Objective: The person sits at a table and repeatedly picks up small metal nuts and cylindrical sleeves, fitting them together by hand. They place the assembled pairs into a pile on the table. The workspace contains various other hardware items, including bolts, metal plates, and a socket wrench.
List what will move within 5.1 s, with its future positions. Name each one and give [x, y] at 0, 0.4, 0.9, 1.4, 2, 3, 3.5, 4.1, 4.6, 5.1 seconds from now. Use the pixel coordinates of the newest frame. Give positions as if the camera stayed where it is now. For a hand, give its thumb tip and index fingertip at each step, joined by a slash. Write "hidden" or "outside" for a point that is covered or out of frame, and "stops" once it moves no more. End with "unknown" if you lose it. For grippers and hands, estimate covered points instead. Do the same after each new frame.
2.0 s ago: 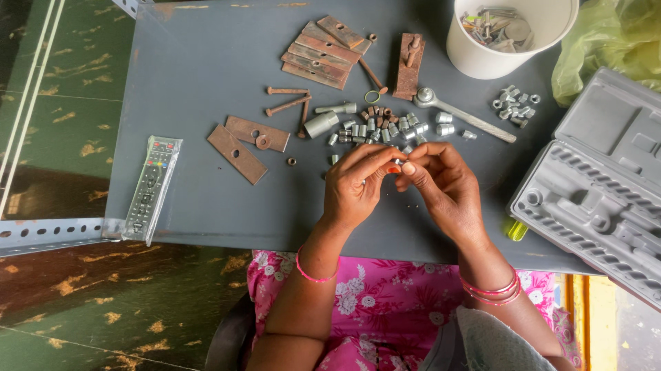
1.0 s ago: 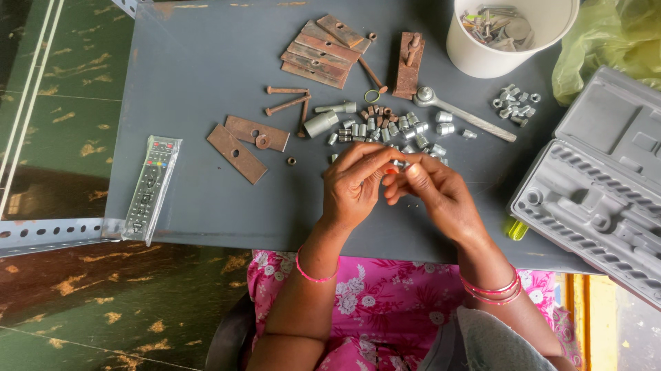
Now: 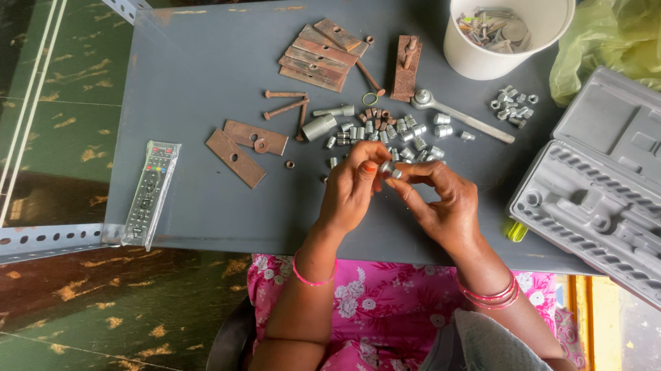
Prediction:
small silver hex nut: [396, 173] [391, 179] [403, 174] [405, 177] hidden [525, 94] hidden hidden hidden hidden
small silver threaded sleeve: [385, 168] [388, 169] [392, 170] [365, 165] hidden hidden hidden hidden hidden hidden
small silver hex nut: hidden hidden hidden hidden hidden hidden hidden hidden [417, 179] [394, 161]
left hand: [375, 160]/[386, 155] [382, 161]/[383, 173] [387, 172]/[394, 164] [357, 145]/[369, 166] [400, 179]/[390, 146] [358, 152]/[361, 146] [325, 141]/[332, 136] [303, 140]/[314, 133] [326, 143]/[335, 136] [398, 176]/[389, 147]
right hand: [394, 185]/[402, 172] [389, 190]/[397, 176] [401, 186]/[407, 172] [399, 184]/[407, 169] [404, 172]/[387, 165] [509, 97]/[504, 90] [493, 119]/[487, 113] [414, 172]/[402, 166] [403, 178]/[405, 164] [403, 170]/[393, 158]

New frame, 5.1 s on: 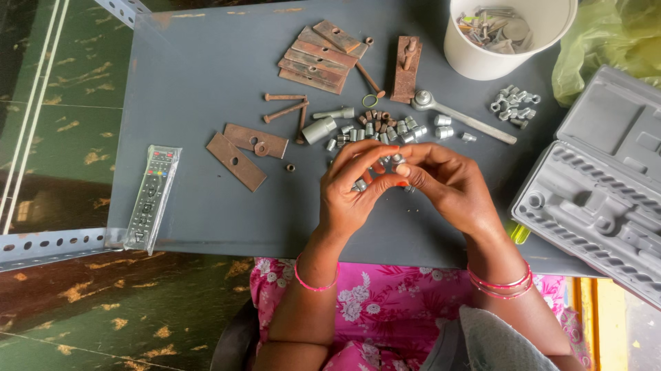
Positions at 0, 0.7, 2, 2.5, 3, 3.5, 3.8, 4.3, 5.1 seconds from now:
small silver hex nut: [398, 160] [398, 170] [399, 176] [399, 174] [398, 173] [394, 171] [399, 173] stops
left hand: [402, 176]/[393, 147] [395, 170]/[395, 154] [383, 171]/[393, 160] [379, 168]/[392, 159] [380, 168]/[391, 160] [380, 166]/[388, 156] [383, 168]/[391, 159] [384, 169]/[392, 159] [386, 171]/[397, 162]
right hand: [407, 169]/[397, 157] [406, 171]/[394, 165] [404, 184]/[397, 171] [403, 191]/[405, 159] [404, 176]/[391, 164] [398, 176]/[389, 161] [412, 166]/[389, 168] [411, 165]/[390, 174] [411, 172]/[394, 166]

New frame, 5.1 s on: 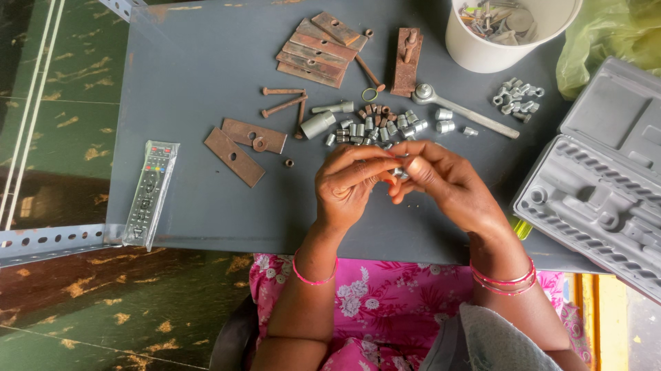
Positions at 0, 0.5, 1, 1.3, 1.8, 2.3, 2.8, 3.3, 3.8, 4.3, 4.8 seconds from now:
small silver threaded sleeve: [396, 171] [398, 171] [392, 167] [390, 161] [388, 161] [387, 160] hidden hidden hidden [389, 157] hidden
left hand: [386, 166]/[396, 157] [385, 167]/[396, 158] [384, 163]/[391, 153] [383, 158]/[388, 146] [381, 154]/[375, 166] [389, 167]/[392, 152] [381, 151]/[376, 170] [382, 157]/[389, 166] [368, 150]/[370, 176] [394, 162]/[387, 148] [409, 182]/[393, 165]
right hand: [411, 167]/[394, 161] [415, 161]/[391, 162] [409, 166]/[392, 159] [401, 173]/[399, 161] [393, 181]/[392, 160] [399, 173]/[402, 156] [393, 179]/[395, 163] [396, 177]/[400, 163] [394, 191]/[386, 180] [414, 158]/[394, 151] [403, 171]/[389, 159]

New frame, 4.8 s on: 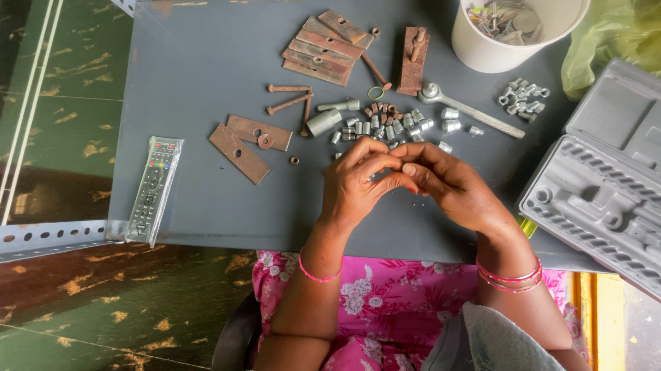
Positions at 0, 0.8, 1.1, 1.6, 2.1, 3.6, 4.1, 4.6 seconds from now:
small silver hex nut: hidden hidden hidden hidden hidden [385, 173] [405, 147] [399, 152]
left hand: [414, 179]/[398, 163] [377, 152]/[372, 145] [360, 148]/[359, 141] [360, 148]/[361, 142] [363, 146]/[362, 142] [367, 138]/[364, 118] [391, 149]/[391, 126] [390, 154]/[393, 137]
right hand: [408, 169]/[393, 157] [416, 151]/[410, 138] [441, 157]/[432, 148] [529, 90]/[532, 78] [546, 80]/[536, 82] [383, 182]/[385, 165] [399, 160]/[409, 139] [405, 157]/[400, 145]

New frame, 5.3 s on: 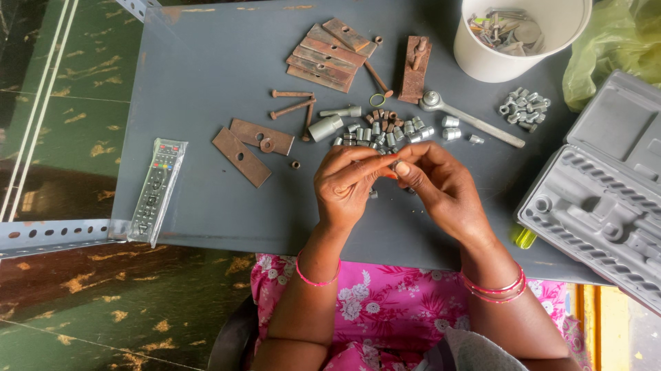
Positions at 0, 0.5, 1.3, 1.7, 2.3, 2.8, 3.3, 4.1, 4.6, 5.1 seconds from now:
left hand: [382, 165]/[390, 149] [382, 163]/[388, 147] [380, 161]/[389, 148] [385, 163]/[392, 148] [382, 162]/[388, 148] [385, 163]/[392, 150] [382, 160]/[387, 146] [381, 152]/[377, 162] [390, 164]/[388, 148] [386, 165]/[388, 146]
right hand: [401, 168]/[396, 159] [404, 174]/[404, 153] [405, 169]/[402, 153] [407, 160]/[392, 150] [410, 174]/[411, 144] [407, 166]/[398, 150] [405, 169]/[397, 146] [391, 175]/[393, 159] [407, 164]/[406, 153] [406, 163]/[410, 153]

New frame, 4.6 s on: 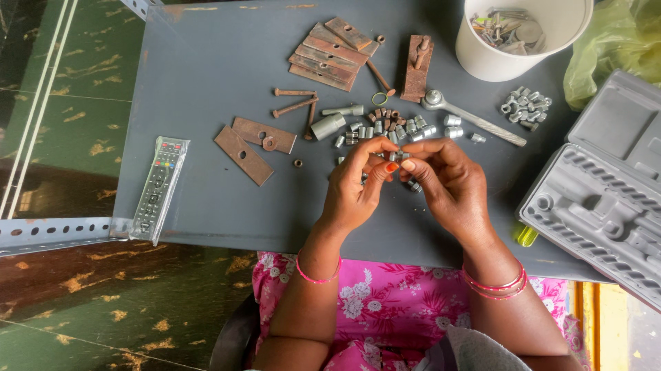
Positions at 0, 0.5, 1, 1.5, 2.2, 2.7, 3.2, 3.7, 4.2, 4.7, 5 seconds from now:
small silver hex nut: [403, 156] [406, 154] [391, 166] [405, 156] [391, 178] [400, 164] [417, 156] [463, 139] [504, 123] [543, 108] hidden
left hand: [391, 162]/[390, 146] [388, 163]/[389, 145] [380, 151]/[380, 172] [393, 164]/[390, 143] [382, 159]/[377, 181] [371, 150]/[373, 174] [402, 166]/[401, 146] [396, 165]/[398, 143] [351, 144]/[362, 138] [344, 145]/[361, 145] [349, 147]/[362, 144]
right hand: [408, 162]/[407, 151] [407, 161]/[411, 152] [391, 174]/[398, 161] [409, 162]/[415, 153] [388, 184]/[399, 173] [403, 174]/[407, 169] [417, 164]/[404, 147] [408, 165]/[393, 151] [462, 172]/[452, 162] [523, 112]/[525, 112] [516, 104]/[517, 102]

